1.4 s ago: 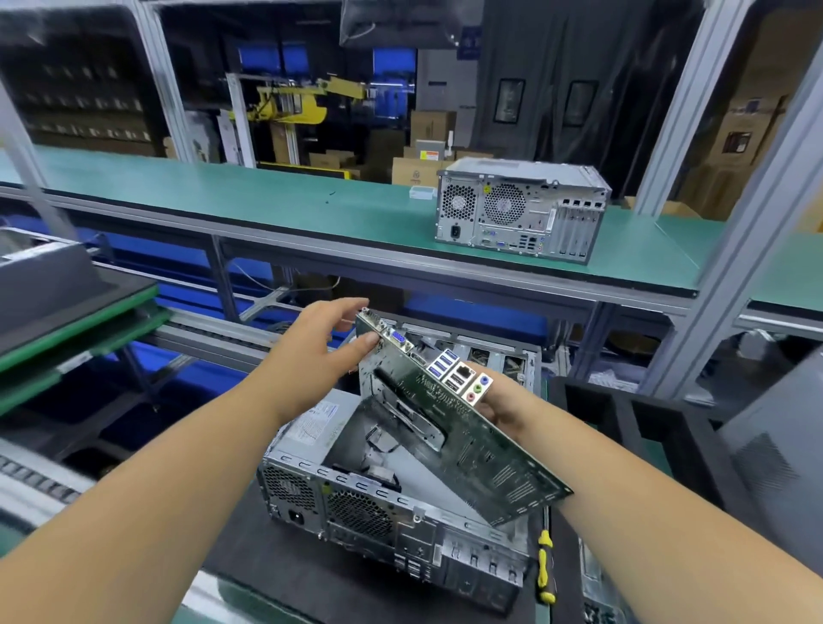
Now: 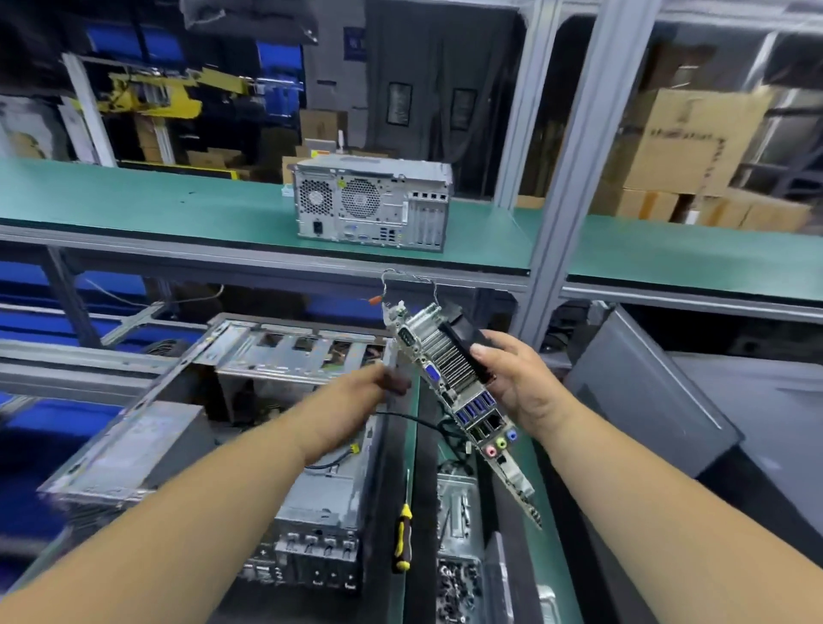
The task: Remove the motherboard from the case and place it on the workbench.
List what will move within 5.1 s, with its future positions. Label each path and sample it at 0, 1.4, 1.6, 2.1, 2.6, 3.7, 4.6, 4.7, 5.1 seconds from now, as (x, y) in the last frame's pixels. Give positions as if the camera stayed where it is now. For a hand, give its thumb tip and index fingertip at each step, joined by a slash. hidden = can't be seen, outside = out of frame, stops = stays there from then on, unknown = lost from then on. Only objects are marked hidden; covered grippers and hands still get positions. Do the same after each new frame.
green motherboard with cooling fan: (460, 399) (541, 479) (558, 495) (572, 521) (452, 470) stops
open computer case: (238, 444) (238, 444) (238, 444) (238, 444) (248, 436) (252, 443) (248, 445) (254, 446) (274, 448)
left hand: (394, 391)/(412, 388) (414, 407)/(408, 356) (443, 425)/(440, 372) (442, 440)/(443, 391) (360, 420)/(356, 407) (171, 410)/(151, 401) (234, 447)/(232, 418) (237, 446)/(224, 416) (246, 462)/(192, 444)
right hand: (465, 354)/(466, 337) (512, 466)/(508, 410) (529, 490)/(524, 429) (546, 532)/(534, 465) (433, 426)/(436, 393) (379, 419)/(359, 374) (357, 390)/(369, 366) (361, 380)/(371, 359) (378, 362)/(394, 338)

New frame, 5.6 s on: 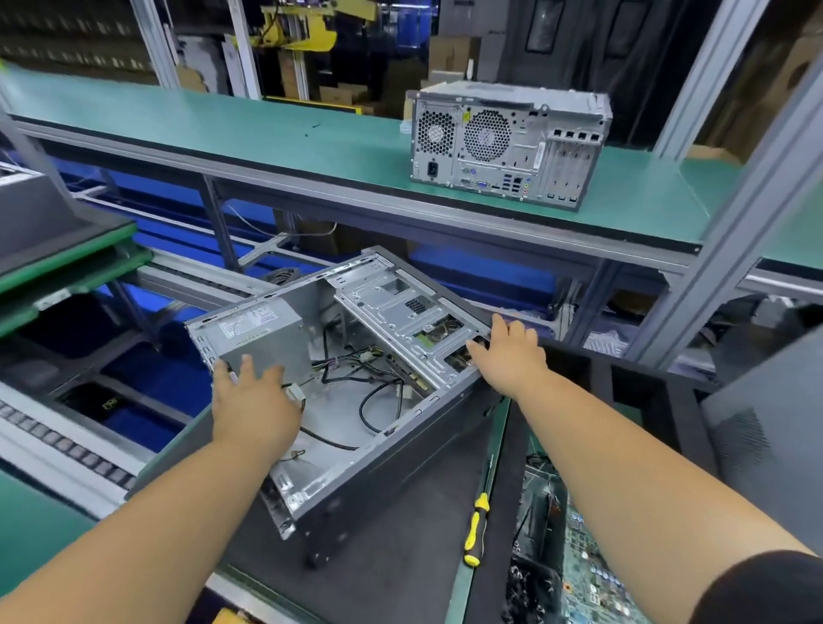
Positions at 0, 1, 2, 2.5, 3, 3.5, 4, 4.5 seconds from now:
open computer case: (347, 386) (309, 370) (323, 371) (294, 378) (288, 379) (296, 380) (313, 375) (296, 373)
left hand: (289, 389)/(279, 359) (268, 346)/(276, 320) (261, 386)/(236, 364) (203, 369)/(204, 324) (247, 386)/(170, 343) (259, 387)/(161, 381) (249, 348)/(202, 305) (246, 335)/(231, 288)
right hand: (470, 340)/(499, 314) (423, 353)/(483, 350) (432, 361)/(420, 341) (365, 409)/(379, 379) (376, 347)/(415, 315) (412, 315)/(442, 303) (427, 358)/(465, 362) (432, 366)/(467, 418)

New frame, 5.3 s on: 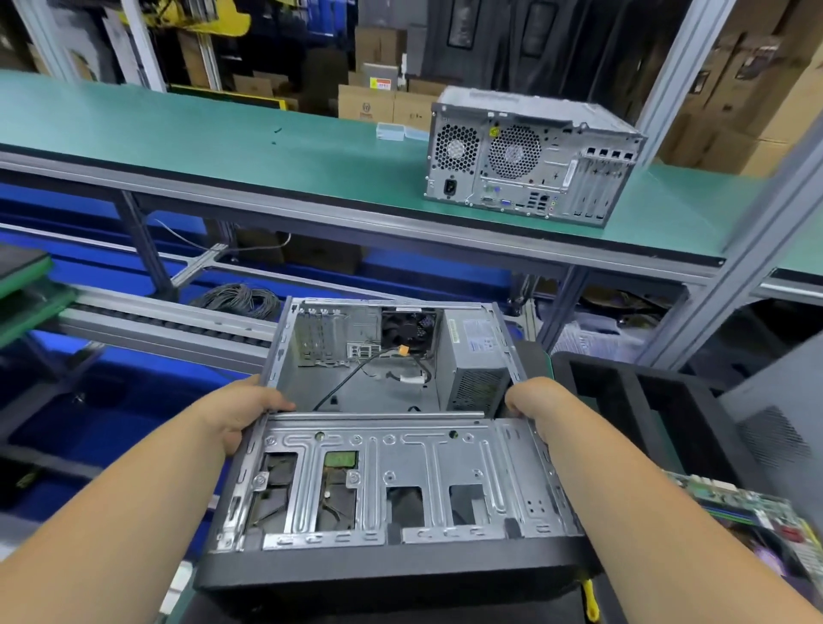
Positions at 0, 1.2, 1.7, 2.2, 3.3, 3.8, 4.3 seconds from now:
open computer case: (392, 444) (450, 317) (447, 363) (452, 369) (433, 278) (442, 273) (449, 284)
left hand: (289, 412)/(291, 395) (337, 339)/(326, 301) (321, 391)/(317, 364) (320, 397)/(324, 399) (354, 309)/(363, 326) (363, 309)/(332, 327) (436, 429)/(417, 407)
right hand: (513, 400)/(515, 401) (571, 376)/(577, 338) (566, 437)/(589, 400) (509, 512)/(560, 448) (508, 409)/(551, 358) (518, 394)/(551, 362) (610, 493)/(618, 471)

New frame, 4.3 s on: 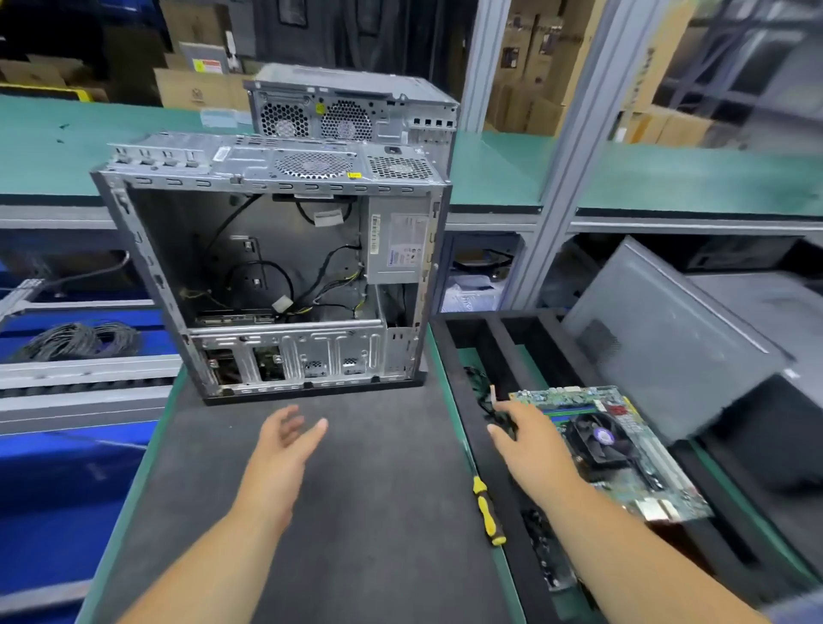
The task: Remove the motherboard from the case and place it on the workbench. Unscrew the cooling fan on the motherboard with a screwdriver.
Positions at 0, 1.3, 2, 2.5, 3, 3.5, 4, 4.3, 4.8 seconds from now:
green motherboard with cooling fan: (607, 450) (604, 464) (554, 468) (417, 490) (317, 505) (321, 505) (330, 507) stops
yellow and black screwdriver: (486, 504) (486, 504) (486, 504) (486, 504) (486, 504) (486, 503) (486, 502) (477, 470) (427, 419)
left hand: (321, 420)/(301, 403) (523, 439)/(513, 431) (493, 469)/(483, 465) (314, 496)/(310, 481) (202, 516)/(200, 496) (221, 507)/(187, 477) (288, 475)/(207, 456) (298, 483)/(247, 462) (322, 469)/(301, 438)
right hand: (490, 426)/(494, 406) (613, 486)/(582, 409) (555, 487)/(529, 403) (402, 515)/(383, 421) (288, 530)/(288, 443) (365, 459)/(381, 417) (499, 502)/(492, 480) (482, 476)/(489, 465) (419, 412)/(428, 400)

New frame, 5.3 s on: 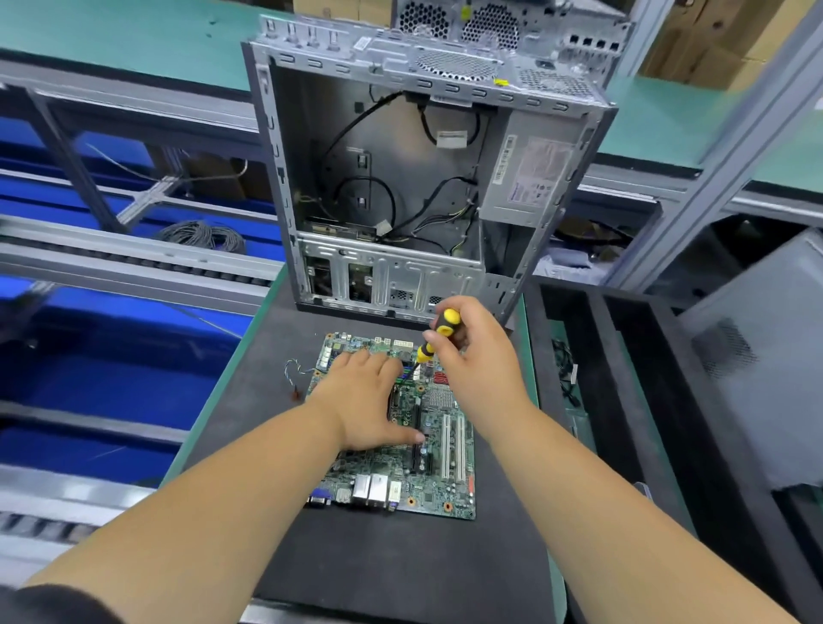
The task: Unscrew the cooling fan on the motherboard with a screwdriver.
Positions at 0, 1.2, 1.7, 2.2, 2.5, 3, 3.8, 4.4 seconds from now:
yellow and black screwdriver: (437, 337) (424, 329) (430, 327) (413, 321) (408, 327) (404, 325) (455, 356) (421, 336)
left hand: (425, 434)/(397, 371) (403, 425)/(388, 366) (393, 445)/(389, 365) (401, 436)/(394, 355) (403, 433)/(389, 360) (401, 435)/(383, 361) (396, 414)/(389, 366) (357, 429)/(341, 357)
right hand: (428, 330)/(434, 316) (411, 301)/(416, 325) (429, 291)/(421, 318) (420, 290)/(400, 308) (393, 304)/(392, 331) (402, 284)/(389, 322) (450, 313)/(449, 345) (422, 293)/(417, 331)

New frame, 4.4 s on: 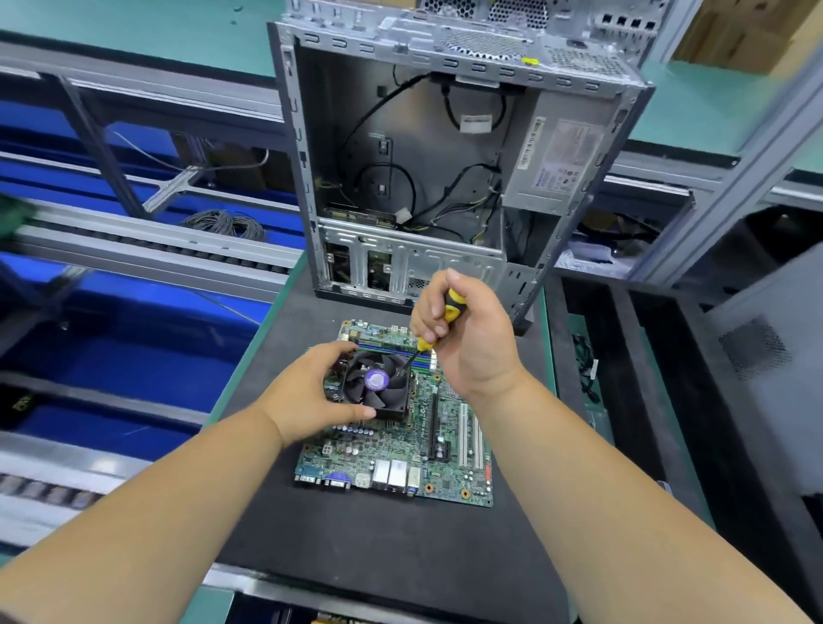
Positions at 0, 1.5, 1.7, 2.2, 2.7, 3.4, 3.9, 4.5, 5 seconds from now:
yellow and black screwdriver: (440, 322) (338, 340) (347, 337) (344, 334) (348, 327) (326, 330) (331, 336) (328, 344) (323, 341)
left hand: (374, 414)/(359, 344) (388, 403)/(377, 353) (385, 400)/(376, 348) (381, 395)/(376, 345) (379, 396)/(374, 351) (370, 401)/(366, 397) (381, 397)/(372, 364) (378, 402)/(368, 370) (366, 401)/(363, 392)
right hand: (443, 278)/(436, 316) (331, 298)/(326, 325) (346, 296)/(335, 333) (341, 303)/(337, 325) (327, 301)/(342, 339) (309, 298)/(311, 332) (327, 303)/(314, 324) (313, 317)/(310, 334) (316, 310)/(312, 341)

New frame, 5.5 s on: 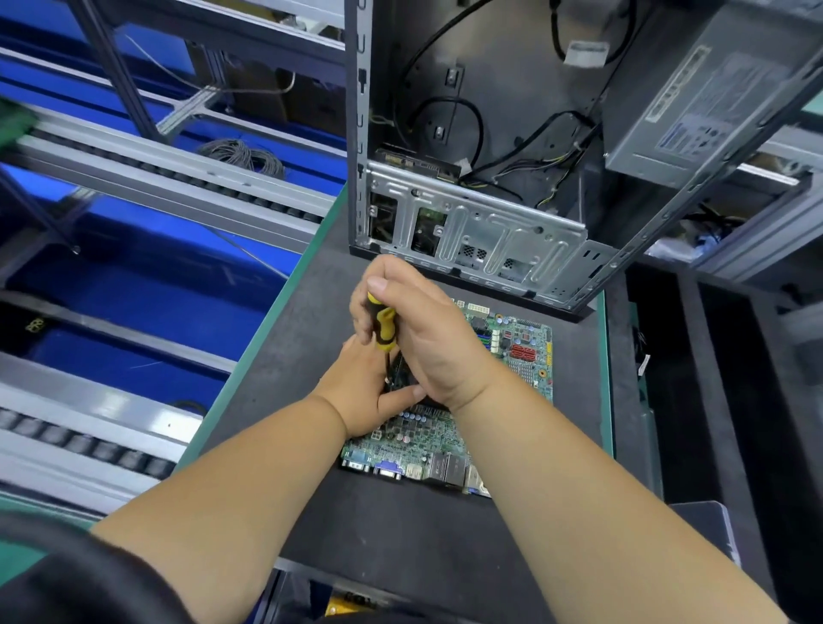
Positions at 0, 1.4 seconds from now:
yellow and black screwdriver: (383, 322) (387, 304)
left hand: (422, 383)/(416, 340) (401, 384)/(396, 379)
right hand: (363, 289)/(362, 303) (376, 265)/(369, 319)

